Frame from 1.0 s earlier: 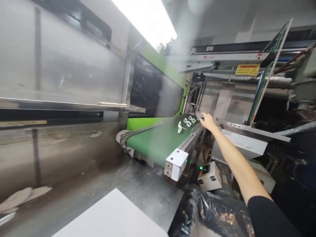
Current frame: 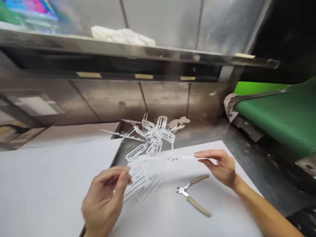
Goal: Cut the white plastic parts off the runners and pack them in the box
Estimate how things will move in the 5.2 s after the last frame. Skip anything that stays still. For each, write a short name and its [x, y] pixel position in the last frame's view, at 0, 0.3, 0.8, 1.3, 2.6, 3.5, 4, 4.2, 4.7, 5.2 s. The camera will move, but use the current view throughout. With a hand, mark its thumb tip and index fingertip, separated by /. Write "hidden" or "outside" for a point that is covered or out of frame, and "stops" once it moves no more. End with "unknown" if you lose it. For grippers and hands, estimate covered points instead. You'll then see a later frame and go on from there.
white plastic runner with frames: [170, 158] [170, 164] [171, 164] [168, 165] [169, 167] [169, 164] [166, 158] [166, 160] [169, 160] [159, 156]
left hand: [126, 173]/[122, 169] [133, 177]/[137, 160] [132, 177]/[140, 169] [131, 176]/[135, 167] [134, 167]/[134, 164] [132, 166]/[133, 165] [138, 176]/[127, 159] [140, 175]/[131, 157] [151, 181]/[154, 166] [147, 169]/[153, 170]

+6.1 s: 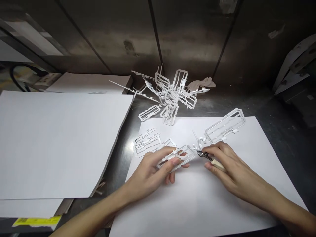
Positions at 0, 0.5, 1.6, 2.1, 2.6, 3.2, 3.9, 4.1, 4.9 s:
side cutters with beige handles: [211, 161] [211, 161] [204, 160] [200, 164] [216, 141] [232, 137] [239, 129] [237, 127] [218, 138]
white plastic runner with frames: [201, 142] [202, 143] [201, 147] [210, 136] [204, 135] [213, 132] [215, 133] [213, 135] [211, 164]
white slotted plastic frame: hidden hidden hidden [181, 167] [164, 149] [166, 151] [157, 144] [156, 143] [147, 141]
left hand: [180, 158]/[186, 161] [181, 159]/[187, 162] [185, 164]/[188, 163] [185, 175]/[182, 155] [168, 153]/[164, 141] [164, 159]/[167, 136] [144, 155]/[155, 130] [144, 153]/[156, 129] [170, 151]/[176, 143]
right hand: [206, 164]/[200, 154] [205, 164]/[198, 157] [204, 163]/[205, 173] [200, 165]/[209, 175] [207, 140]/[211, 139] [217, 134]/[222, 131] [222, 128]/[228, 116] [220, 126]/[222, 120] [205, 141]/[202, 135]

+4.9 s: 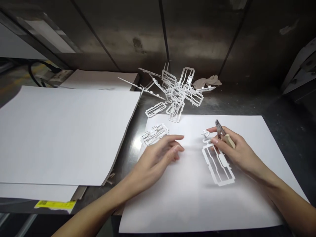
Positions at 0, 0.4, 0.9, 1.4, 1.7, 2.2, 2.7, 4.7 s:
side cutters with beige handles: [224, 135] [230, 133] [227, 143] [225, 136] [211, 148] [211, 148] [210, 149] [209, 155]
white plastic runner with frames: [216, 161] [208, 154] [200, 166] [185, 141] [187, 143] [189, 147] [191, 149] hidden
left hand: [177, 146]/[182, 139] [191, 159]/[194, 155] [200, 184]/[202, 162] [180, 150]/[179, 135] [180, 151]/[179, 137] [181, 153]/[184, 141] [185, 157]/[187, 142] [142, 207]/[133, 234]
right hand: [211, 137]/[208, 132] [212, 136]/[212, 127] [207, 145]/[208, 136] [222, 137]/[215, 139] [208, 150]/[204, 152] [208, 150]/[205, 155] [208, 151]/[214, 161] [207, 107]/[211, 102]

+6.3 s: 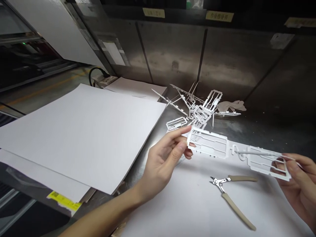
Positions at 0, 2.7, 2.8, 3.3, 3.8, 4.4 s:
side cutters with beige handles: [227, 190] [227, 190] [227, 190] [227, 190] [227, 190] [241, 191]
white plastic runner with frames: [237, 151] [223, 148] [229, 149] [232, 165] [221, 158] [227, 148]
left hand: [185, 142]/[190, 128] [175, 141]/[177, 134] [176, 133]/[182, 130] [206, 159]/[198, 170] [206, 161]/[190, 163] [203, 156]/[199, 155]

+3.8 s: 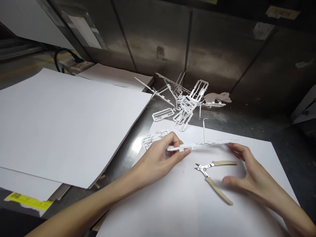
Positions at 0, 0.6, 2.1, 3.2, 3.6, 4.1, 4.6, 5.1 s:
side cutters with beige handles: [211, 175] [221, 173] [217, 168] [226, 150] [236, 146] [228, 146] [252, 148] [218, 193]
white plastic runner with frames: [203, 144] [211, 134] [223, 153] [207, 135] [214, 126] [214, 121] [213, 125] [185, 147]
white slotted plastic frame: hidden hidden [196, 167] [166, 142] [170, 147] [164, 147] [158, 146] hidden
left hand: [189, 147]/[174, 151] [186, 142]/[183, 143] [199, 179]/[201, 151] [168, 148]/[166, 126] [177, 145]/[180, 136] [170, 146]/[179, 136] [194, 162]/[196, 150] [190, 151]/[188, 147]
right hand: [220, 177]/[229, 145] [226, 182]/[213, 164] [219, 170]/[224, 189] [224, 151]/[218, 142] [227, 146]/[230, 145] [222, 147]/[220, 132] [233, 150]/[228, 133] [205, 213]/[191, 184]

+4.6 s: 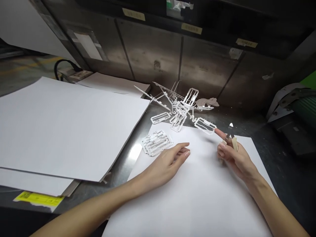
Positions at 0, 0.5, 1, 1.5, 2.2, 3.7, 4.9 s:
side cutters with beige handles: [233, 140] [208, 175] [216, 158] [215, 159] [221, 143] [214, 155] [221, 153]
white plastic runner with frames: [203, 124] [182, 142] [175, 140] [182, 143] [178, 137] [190, 144] [190, 144]
left hand: [189, 154]/[190, 146] [186, 144]/[184, 142] [178, 145]/[176, 134] [184, 147]/[186, 137] [180, 140]/[181, 136] [195, 168]/[194, 150] [194, 158]/[186, 154]
right hand: [219, 143]/[216, 131] [199, 190]/[187, 172] [218, 151]/[207, 165] [219, 147]/[203, 161] [227, 143]/[219, 142] [223, 147]/[209, 152] [220, 154]/[210, 144]

